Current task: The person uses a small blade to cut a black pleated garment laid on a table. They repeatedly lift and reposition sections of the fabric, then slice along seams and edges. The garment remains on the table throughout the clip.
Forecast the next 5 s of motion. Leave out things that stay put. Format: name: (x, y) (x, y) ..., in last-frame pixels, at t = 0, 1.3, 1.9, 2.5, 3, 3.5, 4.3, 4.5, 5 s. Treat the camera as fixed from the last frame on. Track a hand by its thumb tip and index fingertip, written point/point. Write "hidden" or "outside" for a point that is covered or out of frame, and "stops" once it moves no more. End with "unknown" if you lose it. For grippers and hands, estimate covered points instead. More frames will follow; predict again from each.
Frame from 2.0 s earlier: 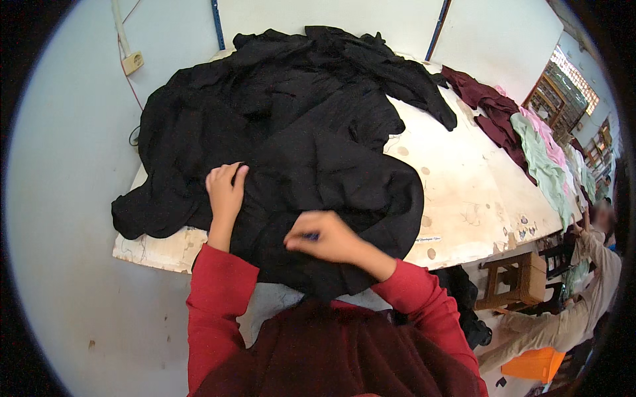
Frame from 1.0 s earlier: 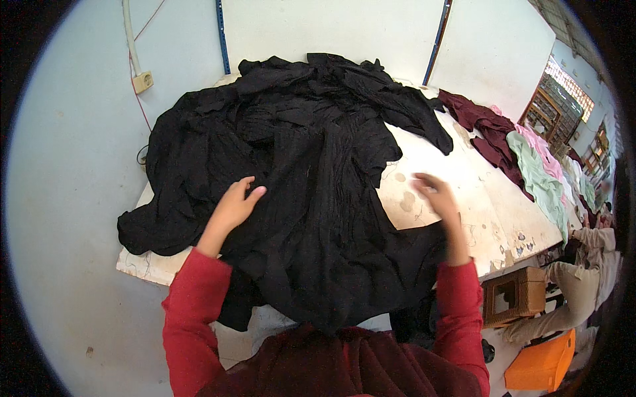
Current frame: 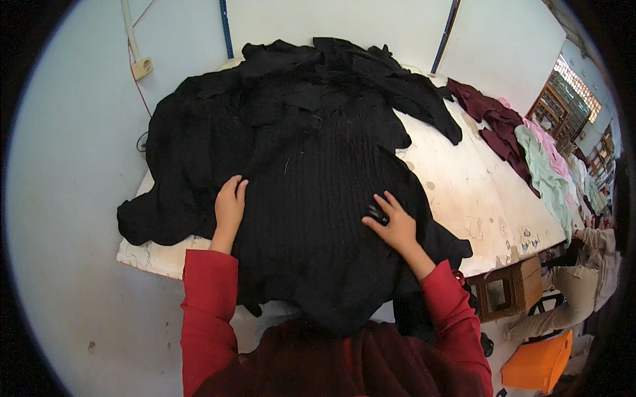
blue thread snips: (378, 213) (366, 252) (344, 255) (345, 256) (352, 264) (350, 259) (348, 263) (347, 262) (352, 270)
left hand: (243, 181)/(237, 175) (314, 257)/(319, 247) (309, 261)/(321, 253) (310, 262)/(328, 257) (313, 266)/(324, 259) (312, 264)/(329, 259) (312, 267)/(332, 264) (313, 268)/(332, 265) (317, 271)/(318, 262)
right hand: (364, 220)/(378, 196) (345, 265)/(345, 230) (337, 259)/(340, 245) (337, 262)/(339, 247) (326, 265)/(328, 252) (338, 263)/(343, 250) (339, 267)/(341, 253) (339, 267)/(342, 255) (323, 269)/(328, 269)

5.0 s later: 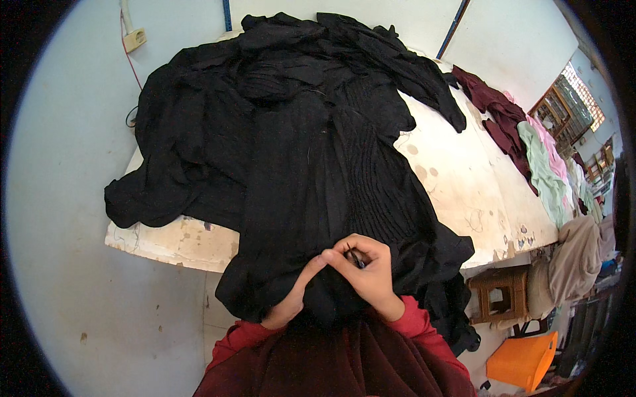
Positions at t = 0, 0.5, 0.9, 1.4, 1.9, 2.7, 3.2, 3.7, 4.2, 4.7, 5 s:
blue thread snips: (355, 258) (362, 238) (362, 256) (360, 255) (374, 244) (355, 252) (352, 254) (368, 259) (361, 242) (356, 261) (361, 255)
left hand: (317, 256)/(318, 246) (323, 256)/(305, 235) (319, 257)/(302, 239) (323, 259)/(303, 239) (324, 261)/(310, 241) (311, 254)/(319, 240) (311, 256)/(313, 242) (328, 262)/(319, 239) (329, 264)/(326, 245) (321, 263)/(306, 248) (317, 262)/(307, 248)
right hand: (325, 256)/(330, 255) (335, 247)/(335, 231) (345, 257)/(352, 241) (343, 255)/(350, 241) (347, 234)/(347, 227) (337, 256)/(342, 236) (338, 255)/(345, 243) (334, 259)/(335, 254) (343, 254)/(334, 247) (339, 263)/(346, 245) (341, 256)/(349, 241)

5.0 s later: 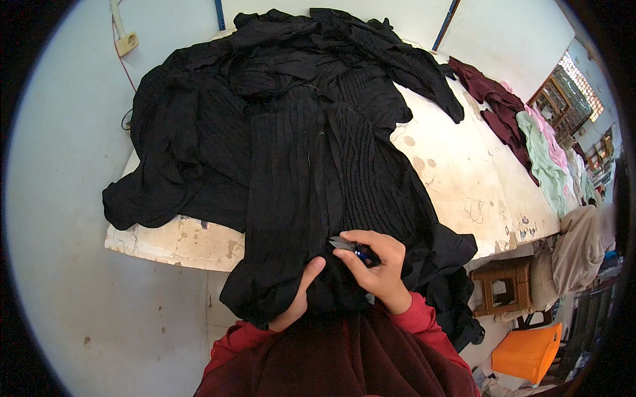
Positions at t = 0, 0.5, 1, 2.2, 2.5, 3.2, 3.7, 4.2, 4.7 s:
blue thread snips: (357, 249) (351, 253) (348, 254) (356, 240) (356, 232) (354, 253) (329, 296) (367, 252) (361, 248)
left hand: (313, 258)/(303, 244) (316, 261)/(305, 245) (323, 261)/(300, 237) (335, 259)/(326, 237) (324, 259)/(317, 241) (318, 259)/(310, 249) (351, 288)/(340, 256) (308, 251)/(321, 238) (307, 252)/(316, 237)
right hand: (337, 251)/(344, 235) (334, 254)/(339, 239) (332, 258)/(337, 244) (327, 244)/(328, 243) (337, 247)/(332, 242) (338, 255)/(344, 239) (317, 289)/(312, 274) (337, 256)/(338, 243) (340, 252)/(347, 220)

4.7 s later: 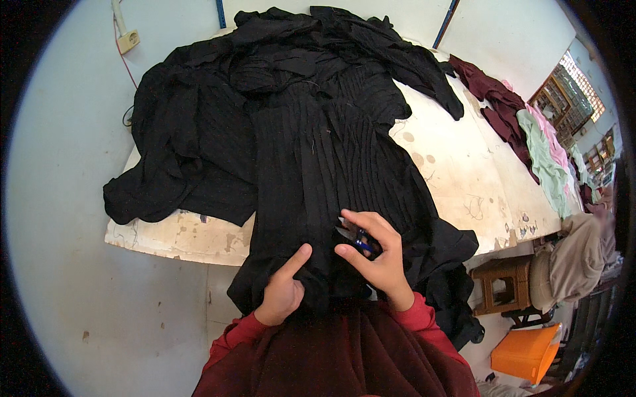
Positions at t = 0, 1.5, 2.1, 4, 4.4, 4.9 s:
blue thread snips: (359, 241) (356, 240) (355, 251) (346, 253) (350, 243) (339, 248)
left hand: (305, 245)/(314, 231) (316, 255)/(328, 244) (313, 258)/(312, 240) stops
right hand: (338, 245)/(344, 213) (333, 251)/(334, 236) (336, 252)/(344, 236) (329, 257)/(336, 233) (333, 248)/(339, 235) (326, 253)/(331, 236)

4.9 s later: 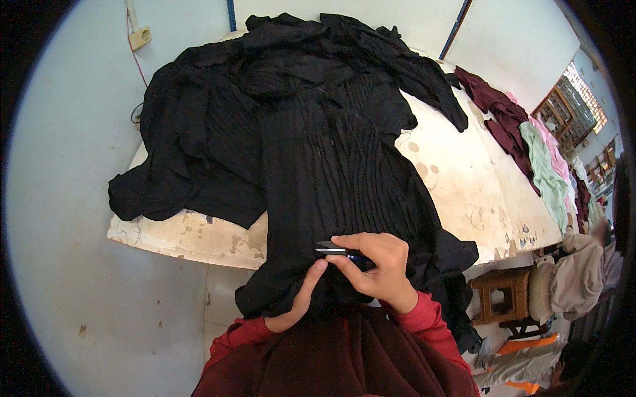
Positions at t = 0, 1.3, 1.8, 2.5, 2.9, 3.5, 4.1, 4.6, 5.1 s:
blue thread snips: (345, 253) (358, 248) (351, 251) (345, 256) (354, 251) (361, 256) (352, 246) (345, 254) (344, 255)
left hand: (314, 262)/(318, 244) (326, 263)/(322, 243) (315, 259)/(312, 243) (321, 258)/(308, 238) (324, 261)/(303, 241) (324, 258)/(314, 238) (311, 258)/(321, 246) (309, 262)/(308, 245) (317, 263)/(315, 248)
right hand: (332, 257)/(338, 241) (327, 250)/(328, 249) (332, 258)/(339, 235) (335, 257)/(341, 248) (339, 254)/(345, 241) (327, 257)/(331, 245) (331, 256)/(334, 230) (328, 257)/(336, 241) (330, 258)/(336, 244)

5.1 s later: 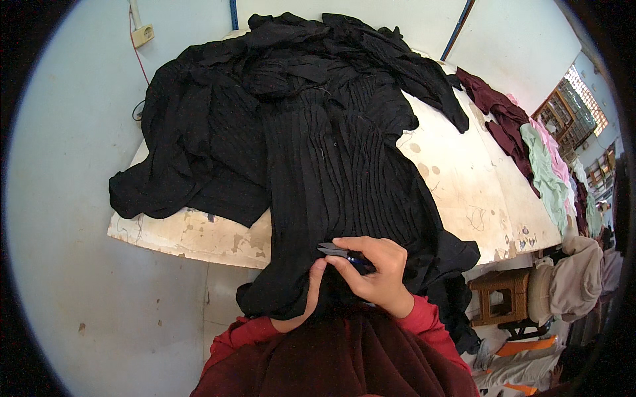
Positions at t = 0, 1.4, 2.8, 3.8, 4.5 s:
blue thread snips: (346, 254) (349, 233) (324, 297) (348, 257) (351, 253)
left hand: (318, 262)/(316, 248) (322, 264)/(319, 248) (335, 282)/(346, 270) (306, 263)/(324, 251) (310, 266)/(327, 251)
right hand: (331, 257)/(338, 243) (328, 251)/(324, 249) (319, 291)/(307, 275) (336, 262)/(337, 246) (343, 257)/(345, 242)

